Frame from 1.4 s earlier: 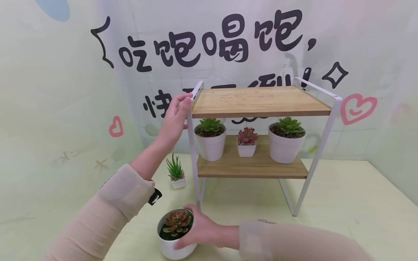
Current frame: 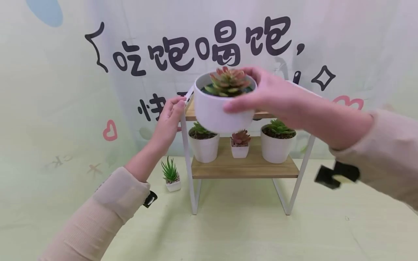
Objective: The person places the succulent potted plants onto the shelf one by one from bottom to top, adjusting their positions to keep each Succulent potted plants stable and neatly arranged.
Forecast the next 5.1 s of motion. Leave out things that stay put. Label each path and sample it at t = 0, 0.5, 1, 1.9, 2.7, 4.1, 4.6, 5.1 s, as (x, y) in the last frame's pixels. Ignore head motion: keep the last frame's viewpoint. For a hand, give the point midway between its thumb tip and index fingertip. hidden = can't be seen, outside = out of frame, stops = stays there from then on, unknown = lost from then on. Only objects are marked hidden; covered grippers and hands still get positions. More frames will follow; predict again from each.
reddish succulent in round white bowl pot: (225, 101) (217, 90) (215, 89) stops
left hand: (179, 100) (179, 100) (179, 100) (179, 101) (179, 102) (178, 102) (178, 102) (175, 108)
right hand: (223, 95) (210, 82) (208, 81) (208, 79) (212, 78) (299, 93) (305, 97) (305, 96)

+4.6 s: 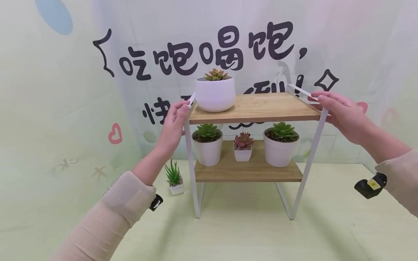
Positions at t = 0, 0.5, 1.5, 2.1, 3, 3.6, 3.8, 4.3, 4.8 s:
spiky green succulent in square white pot: (175, 182) (175, 182) (175, 182) (175, 180) (172, 184) (171, 202) (174, 209) (191, 218) (215, 214)
left hand: (182, 104) (179, 110) (161, 184) (167, 183) (167, 187) (165, 204) (167, 209) (185, 218) (207, 215)

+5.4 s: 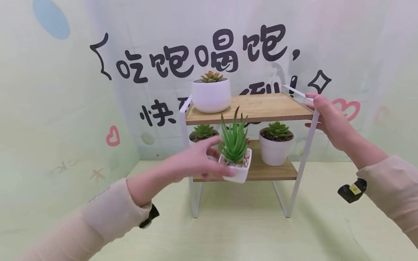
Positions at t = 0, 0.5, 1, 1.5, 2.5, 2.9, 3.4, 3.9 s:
spiky green succulent in square white pot: (235, 154) (251, 114) (266, 90) stops
left hand: (227, 161) (242, 118) (258, 94) (259, 95) (260, 94) (260, 95) (259, 93) (255, 94)

